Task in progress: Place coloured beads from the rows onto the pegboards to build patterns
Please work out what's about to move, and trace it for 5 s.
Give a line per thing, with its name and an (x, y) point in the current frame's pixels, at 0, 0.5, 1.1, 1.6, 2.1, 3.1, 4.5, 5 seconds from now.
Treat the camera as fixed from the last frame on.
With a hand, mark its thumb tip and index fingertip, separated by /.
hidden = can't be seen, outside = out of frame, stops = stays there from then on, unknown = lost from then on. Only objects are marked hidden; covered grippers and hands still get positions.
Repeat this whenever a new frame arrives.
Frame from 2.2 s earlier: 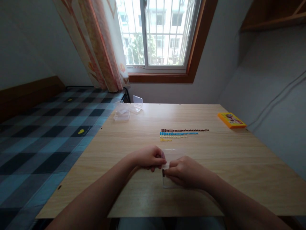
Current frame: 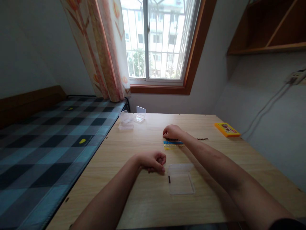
small brown bead: hidden (188, 139) (179, 185) (173, 179) (172, 178) stops
left hand: (166, 175)/(161, 165) (166, 176)/(161, 166) (169, 178)/(162, 169) (168, 176)/(163, 174) (167, 174)/(163, 176) stops
right hand: (163, 136)/(164, 133) (189, 142)/(185, 140) (182, 187)/(181, 189) (176, 182)/(175, 184) (177, 180)/(176, 185) (176, 180)/(174, 183) (176, 186)/(175, 190) (177, 181)/(176, 185)

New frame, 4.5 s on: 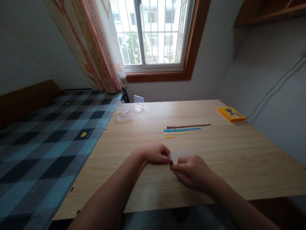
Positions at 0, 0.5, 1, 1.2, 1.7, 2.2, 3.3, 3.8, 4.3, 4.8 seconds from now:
left hand: (169, 163)/(164, 163) (169, 163)/(165, 164) (169, 162)/(164, 162) (169, 162)/(164, 162) (168, 162)/(163, 162) (167, 163)/(164, 164) (159, 158)/(162, 159) stops
right hand: (178, 171)/(177, 175) (179, 166)/(177, 171) (177, 165)/(177, 170) (178, 166)/(176, 169) (178, 165)/(175, 168) (183, 171)/(178, 170) (171, 126)/(166, 128) (166, 124)/(164, 124) stops

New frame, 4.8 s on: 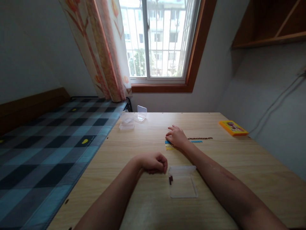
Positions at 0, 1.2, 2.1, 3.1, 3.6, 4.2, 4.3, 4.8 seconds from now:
small brown bead: hidden (187, 196) (178, 181) (175, 177) stops
left hand: (161, 172)/(164, 173) (171, 178)/(164, 175) stops
right hand: (167, 137)/(166, 136) (191, 198)/(186, 195) (180, 181)/(178, 183) (179, 180)/(175, 182) (179, 180)/(175, 182) (178, 182)/(175, 184) (177, 185)/(174, 187) (177, 190)/(177, 194)

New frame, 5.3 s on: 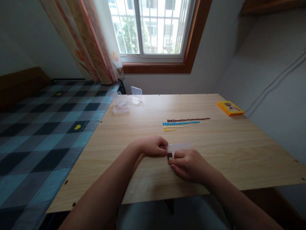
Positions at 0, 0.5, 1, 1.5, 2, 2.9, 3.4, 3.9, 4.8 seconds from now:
right hand: (173, 165)/(176, 169) (173, 165)/(176, 169) (173, 163)/(175, 168) (176, 156)/(179, 162) (175, 156)/(178, 163) (176, 157)/(179, 164) (176, 157)/(179, 164) (174, 161)/(174, 165) (176, 158)/(180, 165)

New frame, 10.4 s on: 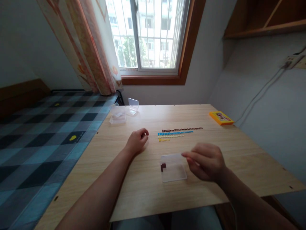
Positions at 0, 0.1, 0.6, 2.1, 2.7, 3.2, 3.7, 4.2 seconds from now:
small brown bead: (163, 131) (163, 131) (163, 131) (160, 130) (160, 130) (186, 103) hidden hidden
left hand: (145, 137)/(148, 137) (145, 137)/(147, 136) (143, 136)/(145, 136) (142, 133)/(144, 133) (142, 133)/(145, 133) (143, 134)/(145, 134) (148, 159)/(152, 160) (159, 166)/(159, 157)
right hand: (187, 158)/(181, 158) (184, 138)/(182, 140) (162, 127)/(163, 129) (160, 129)/(162, 130) (161, 128)/(161, 130) (188, 106)/(186, 105) (179, 181)/(181, 188) (178, 179)/(175, 186)

